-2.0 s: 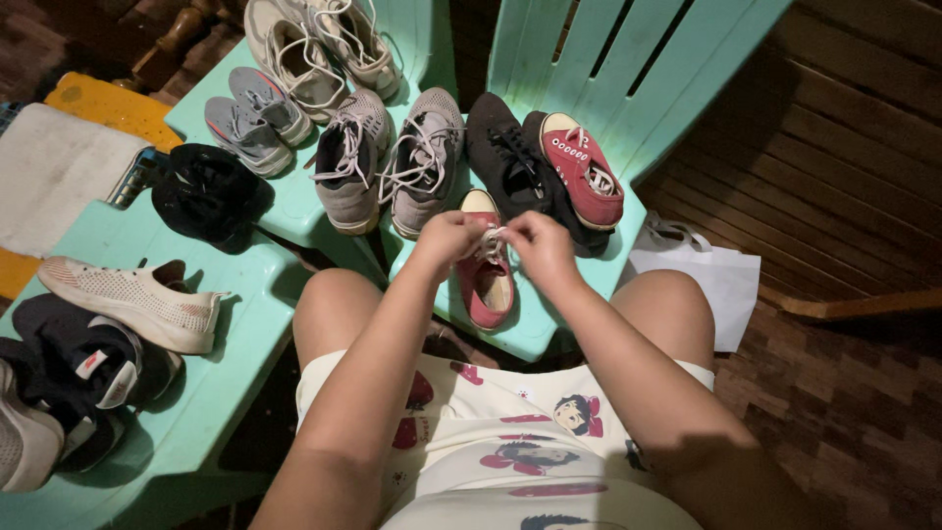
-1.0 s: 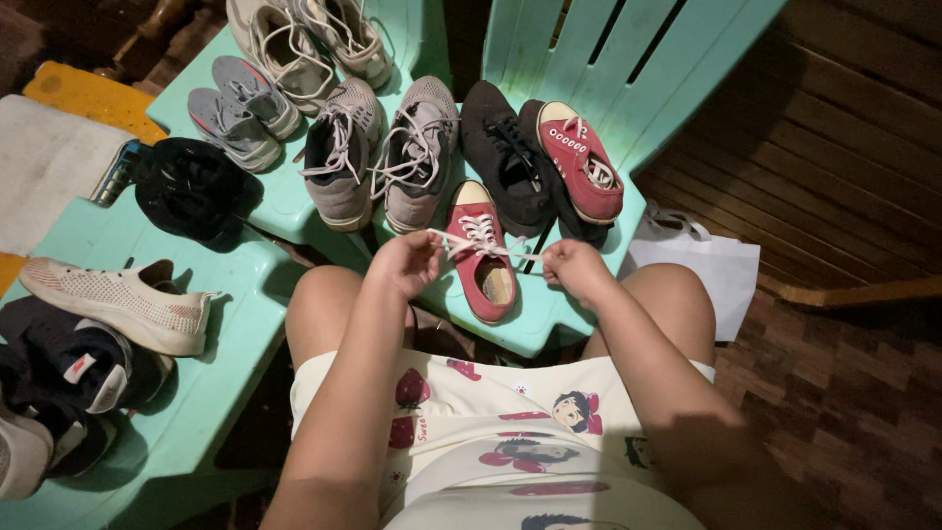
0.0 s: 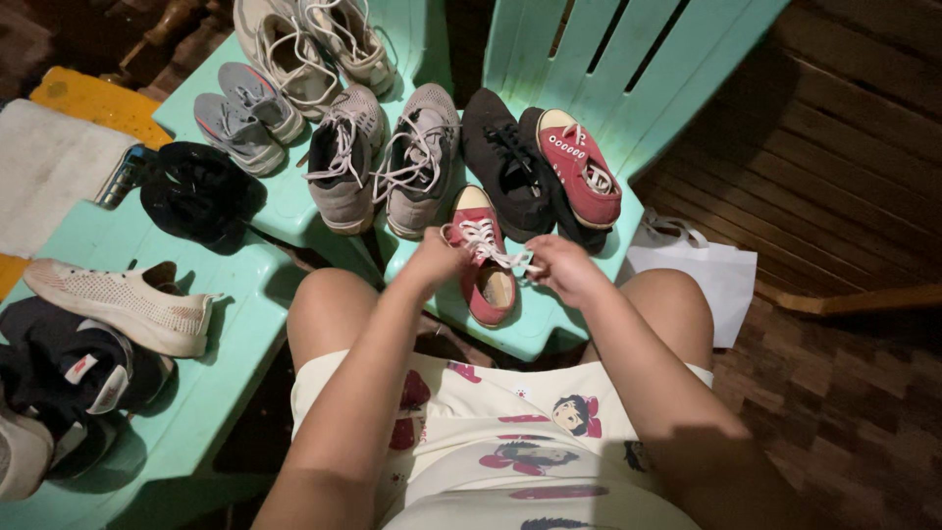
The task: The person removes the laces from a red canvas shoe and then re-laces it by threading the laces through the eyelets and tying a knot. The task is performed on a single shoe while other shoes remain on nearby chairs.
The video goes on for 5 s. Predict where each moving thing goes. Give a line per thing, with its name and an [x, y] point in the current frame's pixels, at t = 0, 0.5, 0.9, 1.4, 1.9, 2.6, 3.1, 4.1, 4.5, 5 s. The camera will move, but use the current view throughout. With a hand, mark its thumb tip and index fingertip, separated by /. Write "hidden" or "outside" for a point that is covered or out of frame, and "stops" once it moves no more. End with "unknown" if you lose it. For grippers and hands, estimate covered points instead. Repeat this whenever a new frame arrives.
white shoelace: [487, 247] [492, 244] [502, 255] [507, 251] [489, 243] [492, 243] [494, 228] [489, 247] stops
left hand: [471, 246]/[453, 235] [479, 245]/[479, 228] [495, 238]/[489, 238] [504, 252]/[497, 248] [459, 252]/[468, 231] [457, 227]/[453, 232] [494, 229]/[494, 217] [490, 222]/[491, 228] [442, 220]/[435, 226] [485, 265]/[444, 244]
right hand: [532, 245]/[528, 248] [527, 274]/[515, 248] [523, 277]/[527, 272] [531, 278]/[534, 278] [548, 217]/[539, 222] [527, 225]/[521, 213] [505, 228]/[500, 223] [495, 233]/[503, 227] [542, 256]/[549, 263] [510, 274]/[522, 286]

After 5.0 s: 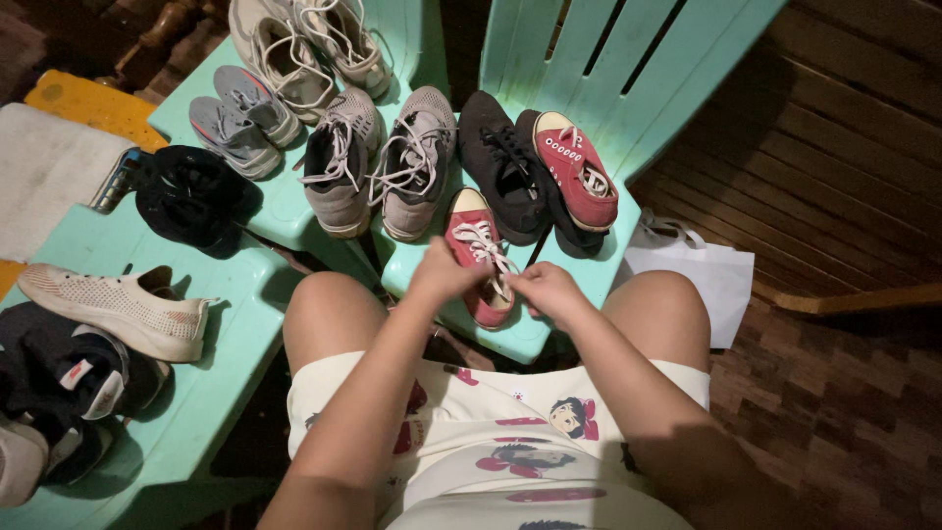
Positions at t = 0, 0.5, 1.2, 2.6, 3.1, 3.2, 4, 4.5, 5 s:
red canvas shoe: [478, 258] [484, 267] [514, 130] [510, 144] stops
red canvas shoe: [575, 169] [575, 169] [573, 163] [478, 278] [482, 282] [481, 283] [482, 311] stops
white shoelace: [484, 249] [487, 256] [509, 117] [512, 126] stops
long white shoelace: [592, 180] [592, 180] [586, 167] [496, 293] [488, 297] [489, 296] [586, 166] [537, 213] [555, 164]
left hand: [484, 268]/[442, 247] [474, 290]/[450, 264] [504, 134]/[486, 135] [493, 293]/[464, 268] [470, 287]/[469, 267] [467, 287]/[467, 266] [458, 204]/[459, 213] [532, 203]/[522, 201] [412, 179]/[414, 187]
right hand: [508, 277]/[520, 290] [518, 294]/[520, 290] [588, 176]/[602, 162] [515, 300]/[519, 299] [483, 254]/[497, 252] [485, 251]/[495, 250] [712, 142]/[705, 137] [535, 214]/[523, 185] [693, 163]/[680, 161]

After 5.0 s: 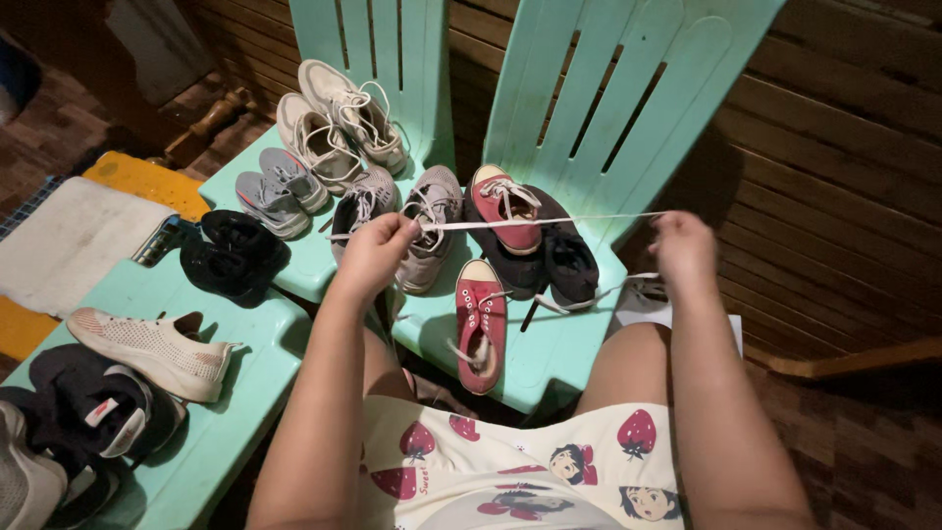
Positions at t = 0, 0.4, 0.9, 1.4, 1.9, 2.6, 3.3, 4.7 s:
long white shoelace: [542, 221] [539, 305] [515, 289] [516, 293] [530, 243] [528, 301] [572, 306] [555, 302]
left hand: [424, 230]/[425, 237] [512, 258]/[506, 258] [509, 262]/[498, 264] [502, 260]/[492, 265] [444, 246]/[440, 255] [511, 279]/[498, 262] [477, 299]/[454, 290] [439, 257]/[434, 258]
right hand: [656, 222]/[646, 221] [519, 271]/[508, 253] [523, 270]/[520, 246] [519, 273]/[519, 236] [615, 239]/[609, 247] [503, 264]/[492, 263] [490, 287]/[486, 293] [488, 293]/[491, 295]

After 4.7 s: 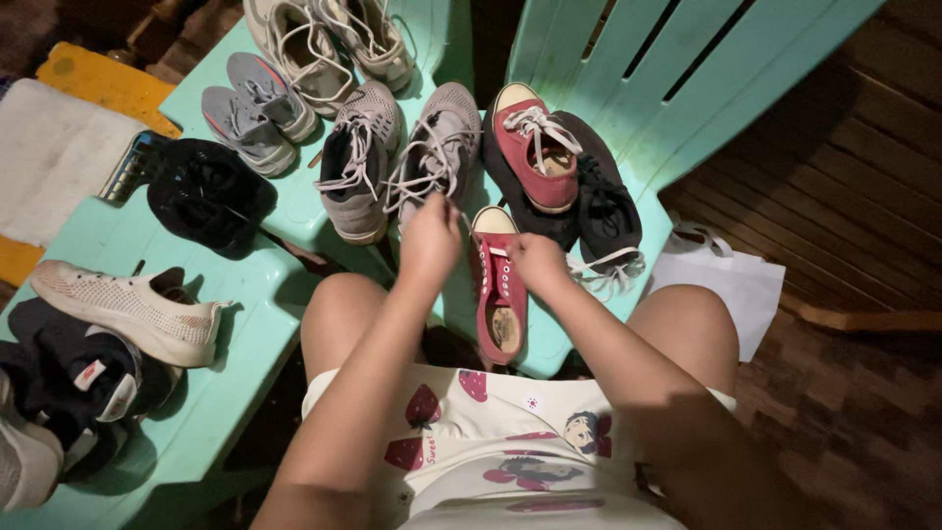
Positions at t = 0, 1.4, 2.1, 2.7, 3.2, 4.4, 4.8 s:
red canvas shoe: [497, 286] [498, 306] [497, 282] [497, 281] [500, 314] [500, 314] [498, 290]
long white shoelace: [589, 266] [524, 262] [583, 270] [420, 191] [527, 263] [520, 257] [478, 273]
left hand: [453, 212]/[447, 213] [507, 228]/[493, 222] [467, 250]/[463, 249] [330, 134]/[337, 140] [455, 279]/[450, 257] [513, 256]/[508, 254] [491, 230]/[487, 230]
right hand: [508, 248]/[512, 248] [556, 267]/[559, 253] [501, 301]/[506, 279] [508, 297]/[511, 278] [554, 258]/[549, 240] [543, 249]/[538, 242] [509, 256]/[513, 244]

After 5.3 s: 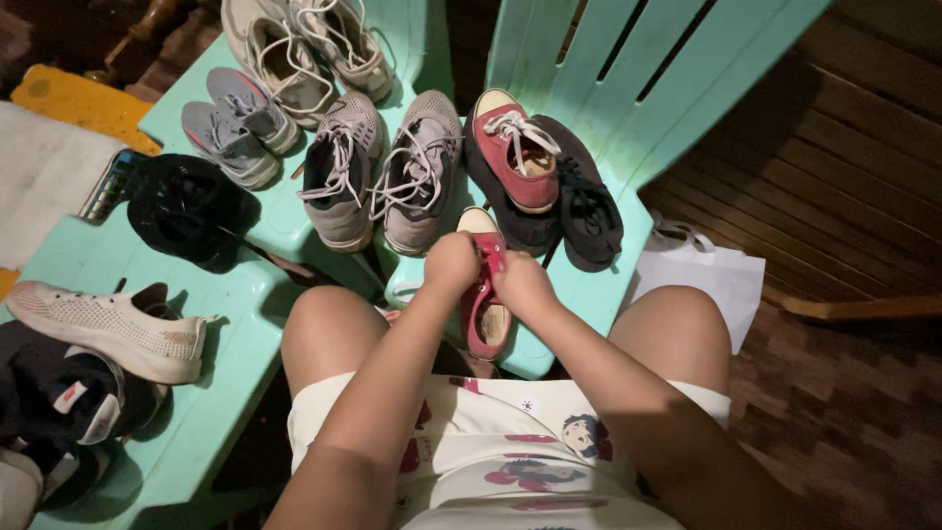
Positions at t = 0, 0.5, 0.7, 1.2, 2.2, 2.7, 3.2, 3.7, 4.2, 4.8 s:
red canvas shoe: [484, 286] [491, 283] [490, 283] [489, 281] [489, 282] [486, 281] [484, 284] [483, 286] [486, 284] [499, 304]
long white shoelace: [487, 252] [499, 256] [498, 256] [498, 253] [497, 247] [517, 243] [693, 248] [489, 253] [585, 252] [556, 263]
left hand: [475, 249]/[469, 248] [489, 242]/[483, 243] [488, 242]/[483, 242] [485, 247]/[487, 248] [492, 246]/[494, 240] [486, 272]/[465, 233] [487, 275]/[443, 235] [485, 275]/[449, 238] [489, 275]/[452, 241] [455, 260]/[445, 242]
right hand: [498, 269]/[500, 264] [514, 270]/[504, 253] [514, 270]/[505, 249] [514, 269]/[504, 249] [503, 247]/[506, 242] [548, 247]/[552, 245] outside [501, 261]/[504, 248] [688, 260]/[682, 254] [638, 247]/[627, 243]

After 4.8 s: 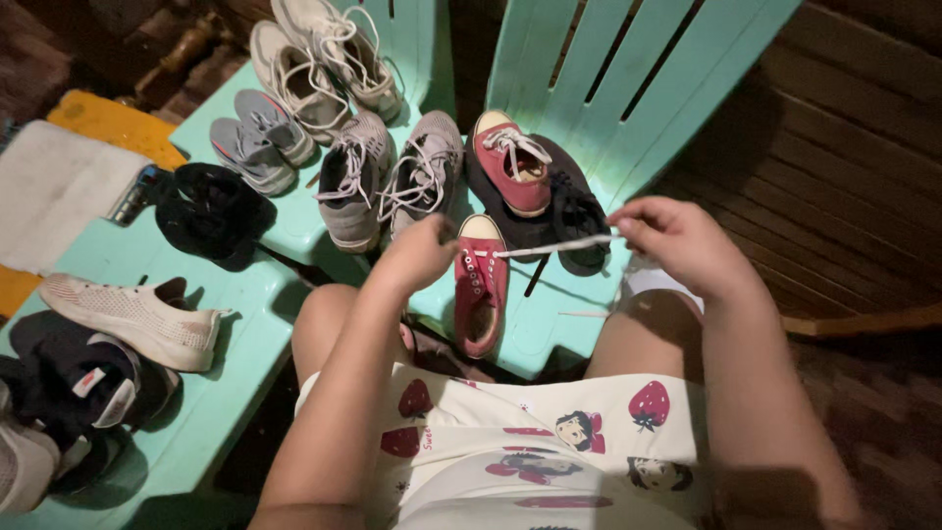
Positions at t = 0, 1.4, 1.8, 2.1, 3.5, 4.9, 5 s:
long white shoelace: [548, 247] [607, 219] [600, 154] [578, 192] [625, 174] [538, 222] [542, 207]
left hand: [457, 247]/[448, 232] [688, 73]/[695, 72] [625, 66]/[632, 55] [616, 69]/[615, 56] [468, 256]/[475, 240] [458, 223]/[454, 217] [462, 224]/[458, 213]
right hand: [619, 227]/[610, 226] [632, 74]/[604, 101] [676, 32]/[640, 20] [646, 56]/[649, 52] outside [516, 127]/[517, 132] [530, 96]/[527, 102]

